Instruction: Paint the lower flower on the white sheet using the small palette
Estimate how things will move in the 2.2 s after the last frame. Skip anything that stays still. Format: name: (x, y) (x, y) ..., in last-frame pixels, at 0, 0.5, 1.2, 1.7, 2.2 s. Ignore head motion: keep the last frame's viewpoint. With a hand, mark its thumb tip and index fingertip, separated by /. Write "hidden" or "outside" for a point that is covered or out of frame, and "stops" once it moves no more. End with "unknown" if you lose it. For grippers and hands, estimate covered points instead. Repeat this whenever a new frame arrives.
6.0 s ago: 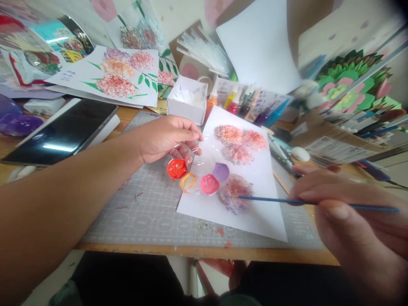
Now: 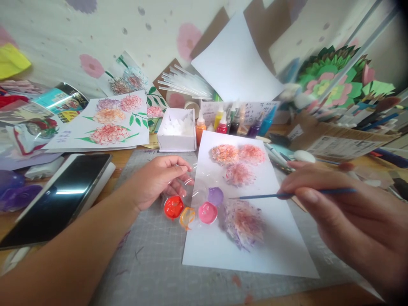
thin blue paintbrush: (293, 195) (299, 190) (282, 195) (273, 196) (291, 199)
right hand: (291, 189)/(282, 193) (307, 187)/(292, 189) (294, 186)/(287, 193) (286, 191)/(281, 195) (297, 195)/(286, 199)

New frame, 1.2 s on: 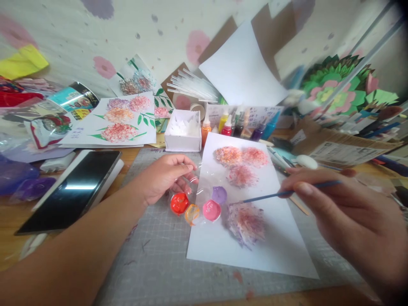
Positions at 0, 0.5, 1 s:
thin blue paintbrush: (285, 194) (276, 195) (293, 199)
right hand: (296, 186)/(289, 193) (289, 191)/(284, 194) (299, 194)/(289, 198)

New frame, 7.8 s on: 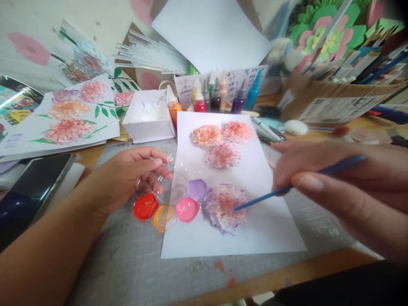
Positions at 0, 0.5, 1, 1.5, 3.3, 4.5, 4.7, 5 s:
small clear paint palette: (171, 194) (174, 200) (174, 198) (173, 198) (174, 202) (170, 199) (169, 199) (166, 196)
thin blue paintbrush: hidden hidden (299, 198) (302, 198) (315, 177) (302, 175) (297, 166) (300, 166)
left hand: (166, 163)/(165, 163) (170, 166)/(171, 168) (169, 166)/(171, 167) (168, 164)/(170, 166) (168, 166)/(172, 168) (166, 164)/(169, 165) (166, 163)/(168, 166) (161, 159)/(163, 161)

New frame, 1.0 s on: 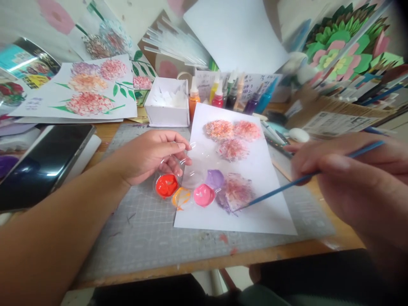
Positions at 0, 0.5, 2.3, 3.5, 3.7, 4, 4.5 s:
small clear paint palette: (189, 177) (188, 177) (190, 180) (187, 176) (187, 176) (185, 173) (175, 156)
thin blue paintbrush: (306, 178) (310, 176) (321, 161) (311, 160) (307, 155) (308, 156) (378, 126)
left hand: (188, 148)/(188, 150) (187, 147)/(187, 149) (188, 148)/(189, 151) (186, 146)/(186, 148) (186, 145)/(186, 149) (182, 141)/(182, 143) (171, 132)/(167, 131)
right hand: (308, 160)/(299, 167) (318, 164)/(304, 170) (344, 144)/(329, 151) (321, 146)/(310, 154) (321, 139)/(312, 147) (327, 140)/(313, 148) outside

